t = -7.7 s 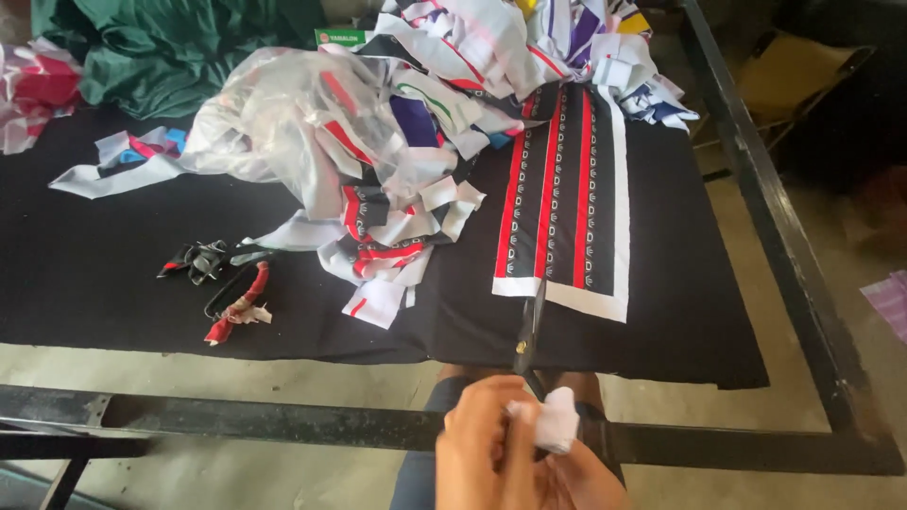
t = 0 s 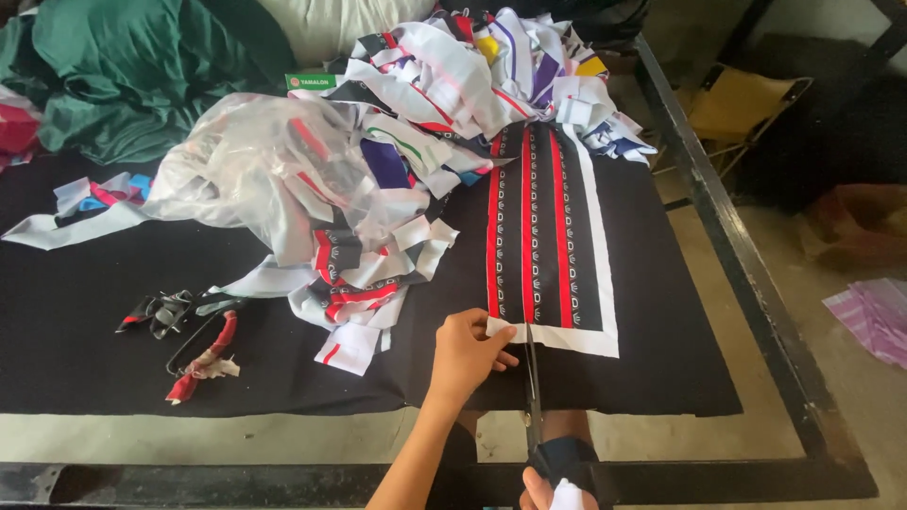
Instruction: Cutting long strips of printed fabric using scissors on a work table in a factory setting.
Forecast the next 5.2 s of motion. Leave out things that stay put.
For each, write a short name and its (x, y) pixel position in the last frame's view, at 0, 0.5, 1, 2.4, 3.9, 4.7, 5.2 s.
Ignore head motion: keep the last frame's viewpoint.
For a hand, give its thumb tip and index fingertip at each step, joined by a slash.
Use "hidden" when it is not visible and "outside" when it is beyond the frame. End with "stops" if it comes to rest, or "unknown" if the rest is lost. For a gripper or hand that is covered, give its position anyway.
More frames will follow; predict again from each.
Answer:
large black scissors: hidden hidden (540, 420) (539, 409) (538, 394) (538, 382) (537, 380)

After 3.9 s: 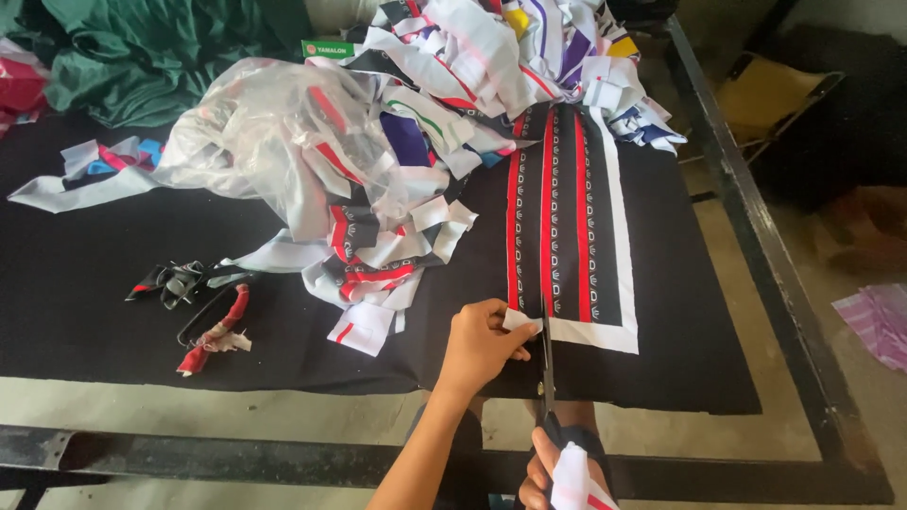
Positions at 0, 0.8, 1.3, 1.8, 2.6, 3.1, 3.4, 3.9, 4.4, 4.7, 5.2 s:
large black scissors: (547, 387) (548, 376) (548, 373) (550, 369) (551, 364) (550, 354) (548, 359) (545, 349) (545, 348) (546, 342) (547, 338)
left hand: (534, 325)/(523, 325) (535, 326)/(526, 329) (535, 327)/(523, 332) (537, 329)/(513, 339) (536, 330)/(515, 336) (531, 323)/(512, 331) (526, 276)/(519, 250) (525, 297)/(524, 251) (520, 275)/(502, 272) (528, 272)/(514, 264) (532, 288)/(527, 282)
right hand: (565, 466)/(538, 458) (546, 426)/(542, 468) (547, 416)/(545, 462) (548, 408)/(545, 459) (553, 403)/(548, 450) (551, 394)/(546, 442) (547, 397)/(546, 447) (538, 395)/(538, 435) (539, 389)/(535, 432) (538, 375)/(538, 423) (545, 371)/(541, 419)

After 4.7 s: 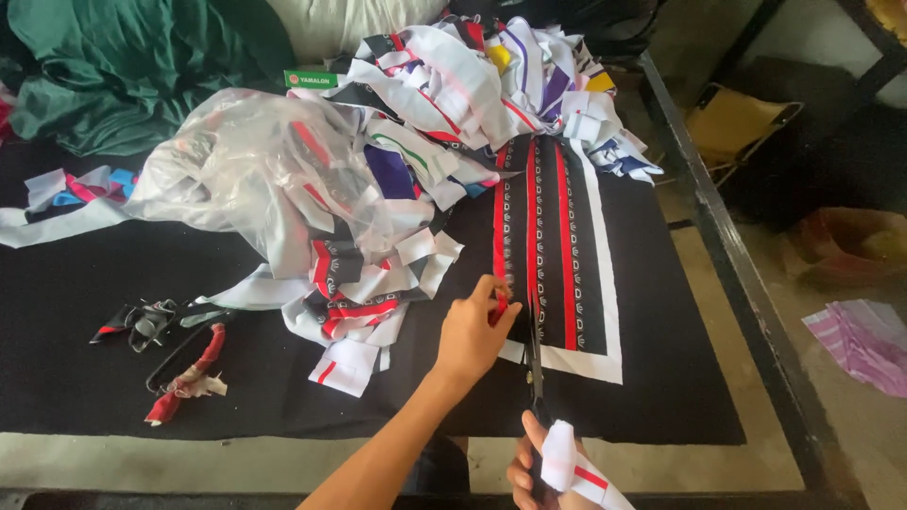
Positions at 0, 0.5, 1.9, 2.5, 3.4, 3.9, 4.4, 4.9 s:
large black scissors: (536, 377) (537, 373) (538, 371) (536, 370) (537, 356) (535, 346) (535, 335) (536, 328)
left hand: (516, 307)/(502, 299) (521, 324)/(516, 317) (519, 330)/(515, 318) (519, 330)/(517, 317) (520, 335)/(516, 325) stops
right hand: (529, 411)/(530, 463) (535, 407)/(532, 459) (539, 406)/(538, 457) (537, 411)/(534, 455) (540, 393)/(539, 440) (533, 372)/(537, 426) (529, 357)/(535, 409) (530, 350)/(533, 393)

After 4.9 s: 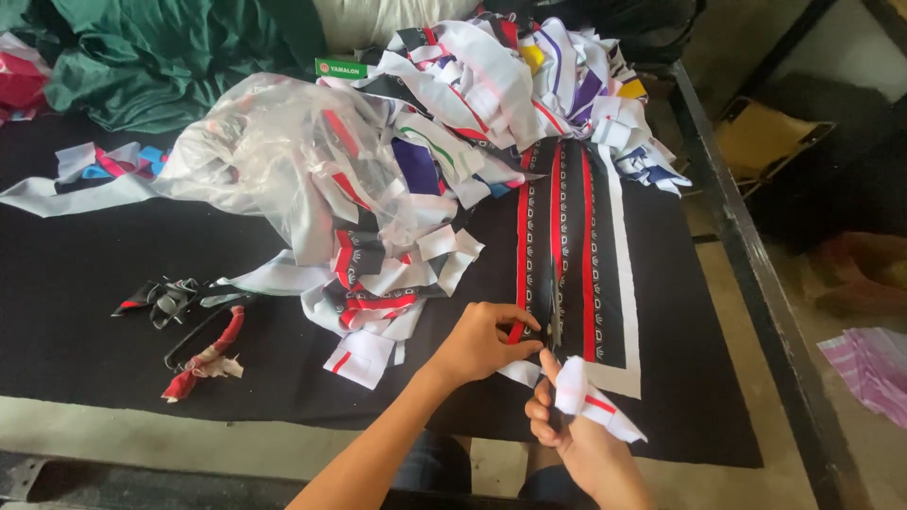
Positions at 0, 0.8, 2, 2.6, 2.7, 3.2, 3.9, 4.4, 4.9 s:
large black scissors: (556, 333) (632, 356) hidden (593, 327) (591, 328) (585, 331) (584, 327) (586, 321) (582, 317)
black printed fabric with red stripes and white border: (575, 265) (577, 261) (600, 265) (598, 263) stops
left hand: (540, 343)/(539, 334) (526, 335)/(525, 335) (557, 327)/(563, 312) (549, 325)/(558, 318) (547, 327)/(558, 317) (549, 326)/(557, 324) (546, 329)/(561, 321) stops
right hand: (548, 354)/(548, 398) (698, 450)/(669, 468) unknown

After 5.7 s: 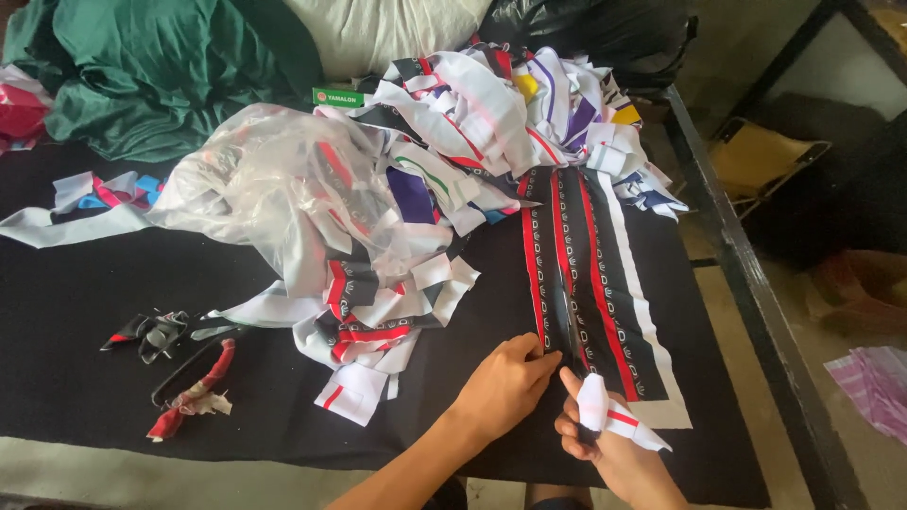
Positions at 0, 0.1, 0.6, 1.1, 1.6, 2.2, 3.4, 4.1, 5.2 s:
large black scissors: (574, 344) (578, 349) (638, 315) (659, 403) (585, 401) (576, 369) (572, 357) (568, 348) (654, 331)
left hand: (549, 366)/(558, 354) (546, 361)/(550, 356) (538, 359)/(532, 345) (564, 385)/(555, 369) (542, 347)/(545, 342) (550, 354)/(548, 348) (551, 356)/(548, 355) (551, 359)/(547, 359) (536, 342)/(537, 336)
right hand: (564, 371)/(578, 418) (574, 382)/(583, 425) (634, 346)/(631, 388) (695, 450)/(679, 479) (599, 447)/(596, 490) (574, 402)/(581, 450) (567, 396)/(576, 438) (563, 377)/(569, 423) (652, 369)/(644, 414)

